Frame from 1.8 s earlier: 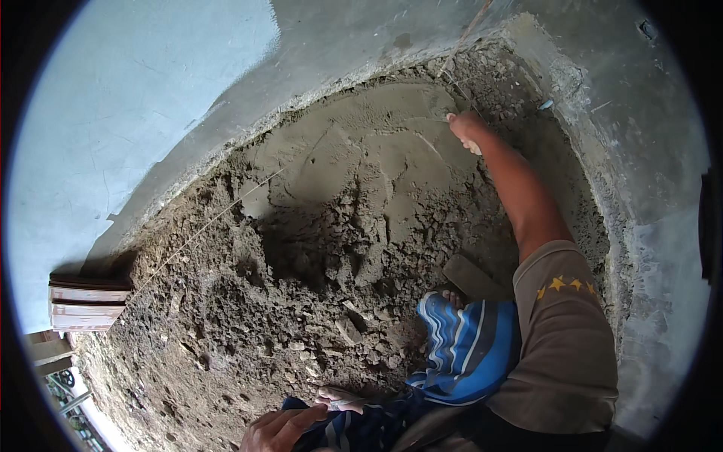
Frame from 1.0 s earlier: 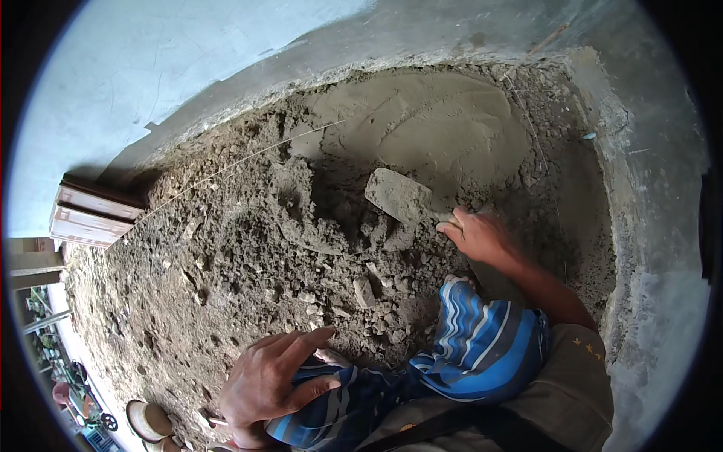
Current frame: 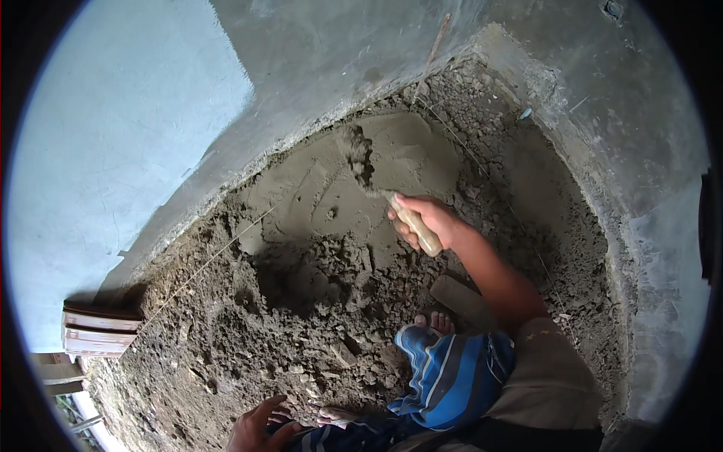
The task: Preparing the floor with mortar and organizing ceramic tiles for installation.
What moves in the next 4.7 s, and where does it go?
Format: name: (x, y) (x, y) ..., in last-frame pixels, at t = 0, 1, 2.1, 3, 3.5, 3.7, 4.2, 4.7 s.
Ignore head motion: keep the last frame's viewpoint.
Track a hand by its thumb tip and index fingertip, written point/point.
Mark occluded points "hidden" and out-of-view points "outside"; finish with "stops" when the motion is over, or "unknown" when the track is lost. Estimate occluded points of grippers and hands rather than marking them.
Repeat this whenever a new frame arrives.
metal trowel with wooden handle: (384, 195) (394, 191) (381, 274) (435, 148) (420, 147) (422, 140) (423, 148) (396, 131)
left hand: (296, 424)/(286, 397) (314, 400)/(293, 368) (300, 437)/(283, 402) (294, 403)/(276, 368) (299, 405)/(285, 368) (305, 423)/(287, 387) (289, 416)/(272, 381) (289, 427)/(269, 394)
right hand: (401, 192)/(397, 215) (415, 209)/(433, 210) (422, 279)/(431, 289) (439, 152)/(447, 174) (428, 159)/(443, 166) (428, 148)/(442, 159) (427, 149)/(441, 168) (391, 125)/(396, 143)

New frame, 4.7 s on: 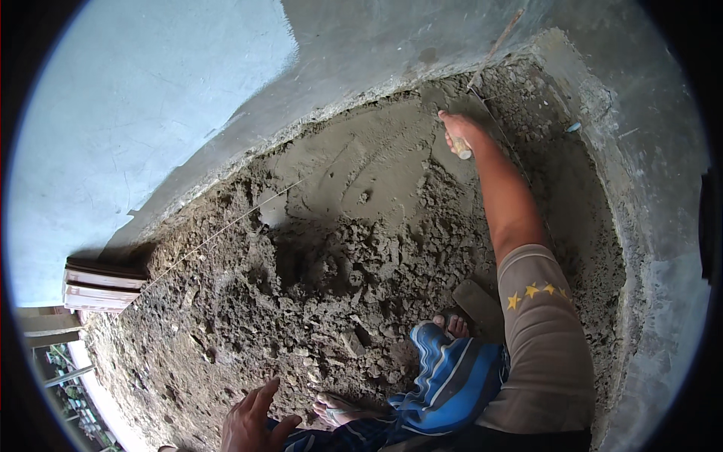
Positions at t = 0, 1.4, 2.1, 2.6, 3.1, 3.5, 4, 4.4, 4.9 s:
metal trowel with wooden handle: (444, 119) (289, 246) (362, 204) (285, 261) (228, 231) (271, 234) (274, 238) (337, 248) (321, 197)
left hand: (290, 420)/(273, 384) outside/(288, 440) outside/(298, 451) outside/(293, 440) outside outside outside outside outside
right hand: (440, 112)/(442, 131) (303, 254)/(335, 248) (375, 215)/(401, 216) (310, 266)/(328, 243) (237, 235)/(256, 221) (287, 238)/(306, 218) (279, 233)/(306, 231) (360, 263)/(379, 242) (337, 227)/(357, 214)

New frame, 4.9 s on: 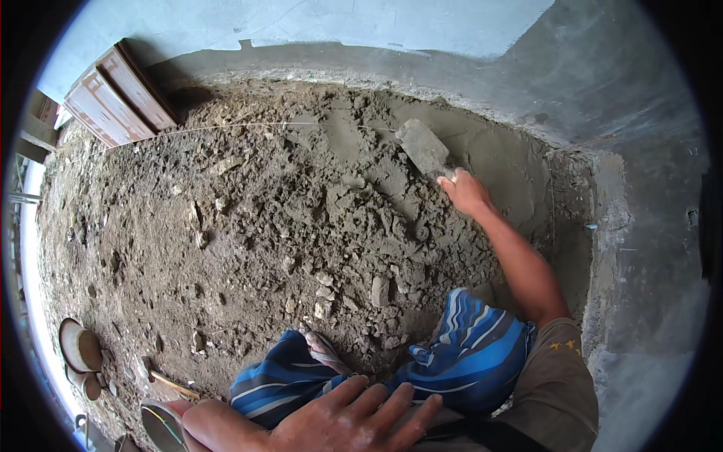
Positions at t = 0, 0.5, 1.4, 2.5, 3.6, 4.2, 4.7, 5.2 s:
metal trowel with wooden handle: (430, 156) (393, 197) (328, 86) (464, 162) (385, 161) (309, 137) (335, 191) (324, 107)
left hand: (400, 443)/(435, 395) (418, 445)/(446, 396) (390, 404)/(409, 363) (366, 431)/(409, 405) (366, 436)/(400, 410) (331, 439)/(366, 409) (332, 436)/(373, 413) (357, 436)/(386, 393)
right hand: (431, 185)/(446, 186) (410, 222)/(413, 214) (357, 92)/(376, 97) (457, 196)/(467, 201) (384, 200)/(399, 198) (313, 136)/(335, 153) (356, 201)/(379, 194) (324, 113)/(340, 128)

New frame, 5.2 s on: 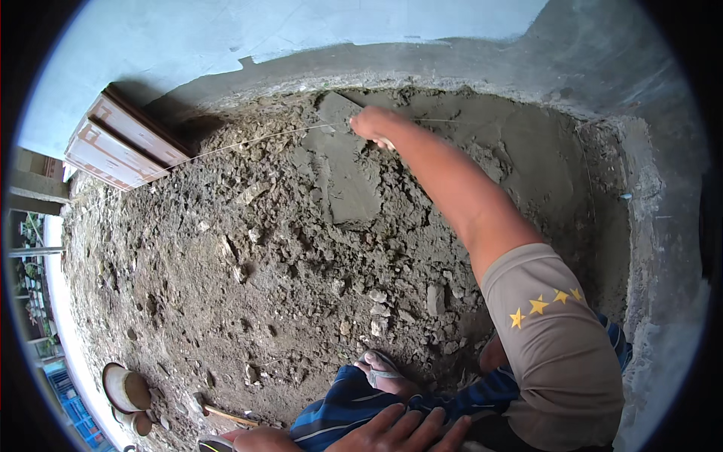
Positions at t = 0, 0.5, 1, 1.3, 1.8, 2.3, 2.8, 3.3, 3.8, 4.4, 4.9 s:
metal trowel with wooden handle: (346, 115) (433, 204) (497, 190) (380, 225) (531, 221) (429, 193) (573, 201) (376, 225) (319, 173) (304, 138) (223, 217)
left hand: outside/(466, 419) (485, 424)/(534, 389) (474, 434)/(514, 401) (486, 435)/(521, 405) (496, 428)/(541, 389) (515, 429)/(549, 371) (525, 398)/(546, 337) (481, 416)/(508, 369) (233, 286)/(240, 282) (157, 277)/(158, 269) (206, 314)/(206, 297)
right hand: (348, 122)/(367, 134) (453, 213)/(474, 222) (505, 196)/(514, 220) (391, 243)/(407, 267) (540, 241)/(546, 252) (437, 209)/(449, 227) (572, 192)/(566, 206) (409, 239)/(425, 227) (347, 192)/(350, 171) (293, 162)/(298, 169) (237, 242)/(248, 228)

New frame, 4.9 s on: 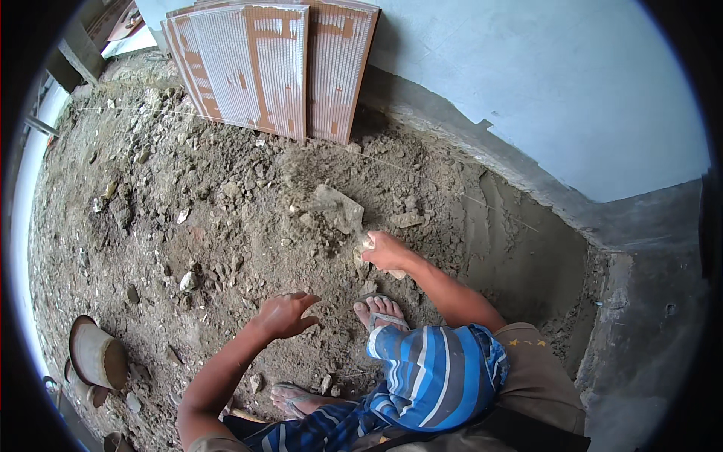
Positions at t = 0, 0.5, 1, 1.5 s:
metal trowel with wooden handle: (349, 220) (390, 164) (368, 176) (380, 155)
left hand: (318, 321)/(315, 300) (319, 341)/(315, 322) (338, 327)/(334, 306) (333, 332)/(329, 313)
right hand: (366, 254)/(372, 242) (379, 188)/(381, 193) (388, 207)/(392, 206) (392, 185)/(394, 181)

